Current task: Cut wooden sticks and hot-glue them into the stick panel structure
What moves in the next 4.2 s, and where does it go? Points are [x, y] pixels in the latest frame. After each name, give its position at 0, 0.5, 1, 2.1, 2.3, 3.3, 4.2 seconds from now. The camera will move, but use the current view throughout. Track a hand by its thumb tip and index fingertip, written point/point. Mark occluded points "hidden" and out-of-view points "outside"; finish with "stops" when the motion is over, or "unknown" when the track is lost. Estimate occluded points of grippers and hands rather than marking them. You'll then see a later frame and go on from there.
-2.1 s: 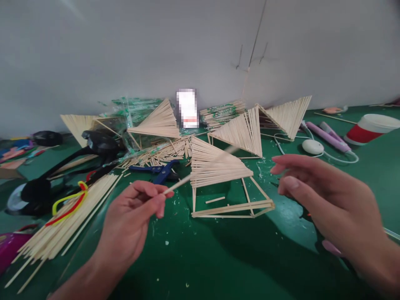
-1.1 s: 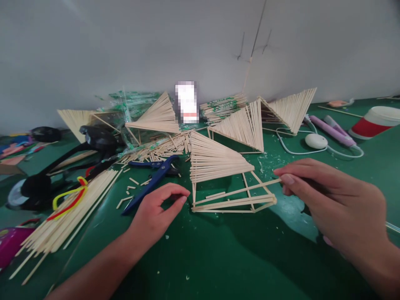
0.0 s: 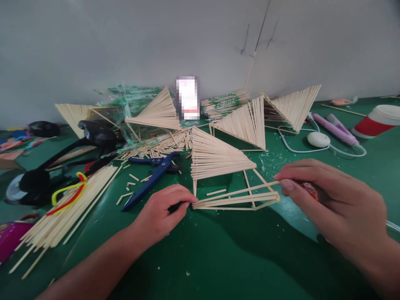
long wooden stick: [238, 192] [237, 194] [237, 195] [199, 232] [201, 236] [179, 264] [267, 264]
left hand: [187, 202]/[198, 203] [188, 202]/[198, 203] [188, 202]/[198, 203] [150, 214]/[145, 210] [190, 236]/[200, 231] [189, 232]/[198, 239] [257, 227]/[249, 216]
right hand: [284, 183]/[279, 183] [286, 186]/[273, 183] [285, 193]/[267, 186] [282, 281]/[257, 264] [215, 245]/[205, 249] unknown

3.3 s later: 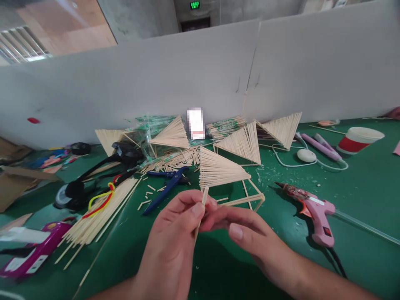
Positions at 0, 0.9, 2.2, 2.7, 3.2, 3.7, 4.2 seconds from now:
long wooden stick: [200, 217] [248, 227] [241, 225] [241, 229] [247, 217] [240, 222] [239, 217]
blue cutter: [169, 184] [169, 184] [169, 184] [168, 175] [205, 204] [220, 224] [220, 222]
left hand: [205, 201]/[209, 205] [241, 206]/[239, 204] [169, 192]/[163, 168] [166, 183]/[163, 164] [189, 215]/[200, 179] [197, 231]/[212, 191] [201, 228]/[210, 202]
right hand: [227, 229]/[205, 229] [238, 206]/[249, 251] [236, 225]/[256, 244] [234, 230]/[254, 247] [242, 217]/[260, 240] [233, 223]/[245, 240] [233, 222]/[248, 238]

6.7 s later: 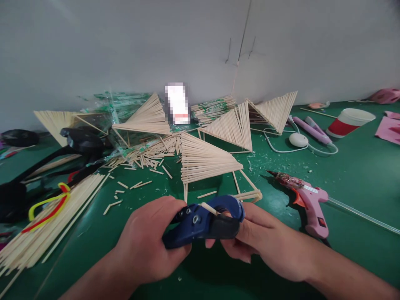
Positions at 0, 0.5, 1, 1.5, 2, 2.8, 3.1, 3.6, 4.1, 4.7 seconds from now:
left hand: [182, 231]/[188, 215] [182, 231]/[188, 211] [181, 232]/[187, 218] [181, 228]/[188, 212] [181, 229]/[186, 219] [182, 228]/[187, 215] [181, 229]/[183, 224] [179, 229]/[187, 210] stops
right hand: [219, 213]/[215, 254] [220, 226]/[228, 240] [221, 218]/[229, 235] [219, 220]/[225, 258] [222, 218]/[225, 237] [222, 218]/[233, 235] [221, 221]/[228, 236] [223, 224]/[229, 239] [227, 222]/[224, 238] [227, 221]/[223, 233]

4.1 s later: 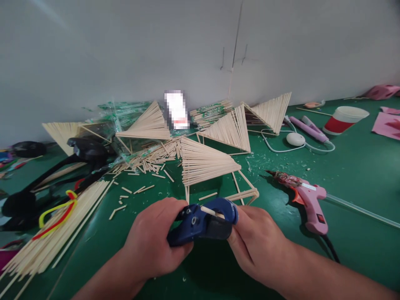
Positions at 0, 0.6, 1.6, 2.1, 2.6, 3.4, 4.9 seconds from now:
long wooden stick: [218, 215] [219, 214] [219, 204] [219, 226] [234, 232] [234, 228] [257, 215]
blue cutter: [199, 223] [198, 221] [202, 219] [198, 223] [147, 174] [152, 185] [152, 185]
left hand: [183, 230]/[190, 210] [183, 231]/[189, 209] [185, 231]/[184, 229] [184, 231]/[190, 196] [154, 180]/[142, 165] [187, 216]/[184, 203] [192, 228]/[200, 225]
right hand: [226, 219]/[224, 236] [226, 218]/[223, 231] [228, 210]/[228, 227] [223, 231]/[225, 251] [211, 232]/[210, 238] [214, 222]/[214, 232] [280, 217]/[263, 215]

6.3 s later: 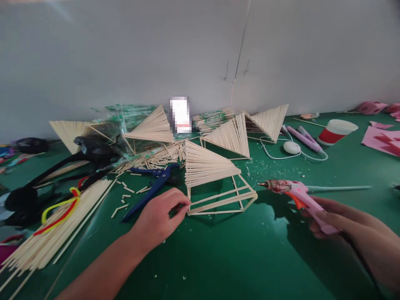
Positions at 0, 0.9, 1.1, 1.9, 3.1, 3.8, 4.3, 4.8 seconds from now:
pink hot glue gun: [299, 195] [309, 184] [311, 187] [310, 192] [308, 187] [308, 188] [321, 198] hidden
left hand: [186, 206]/[190, 209] [188, 204]/[192, 204] [188, 203]/[192, 202] [189, 205]/[191, 203] [188, 207]/[193, 201] [188, 207]/[192, 202] [187, 200]/[189, 198] [183, 209]/[187, 211]
right hand: [313, 205]/[305, 204] [309, 189]/[303, 207] [310, 197]/[305, 214] [313, 205]/[300, 226] [314, 202]/[302, 219] [313, 201]/[299, 218] [333, 209]/[315, 219] unknown

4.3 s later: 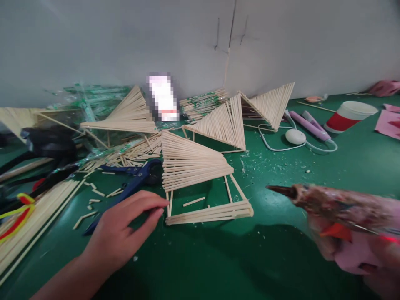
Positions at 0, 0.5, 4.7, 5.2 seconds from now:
left hand: [162, 211]/[166, 206] [158, 221]/[164, 222] [65, 197]/[64, 201] [72, 196]/[74, 194]

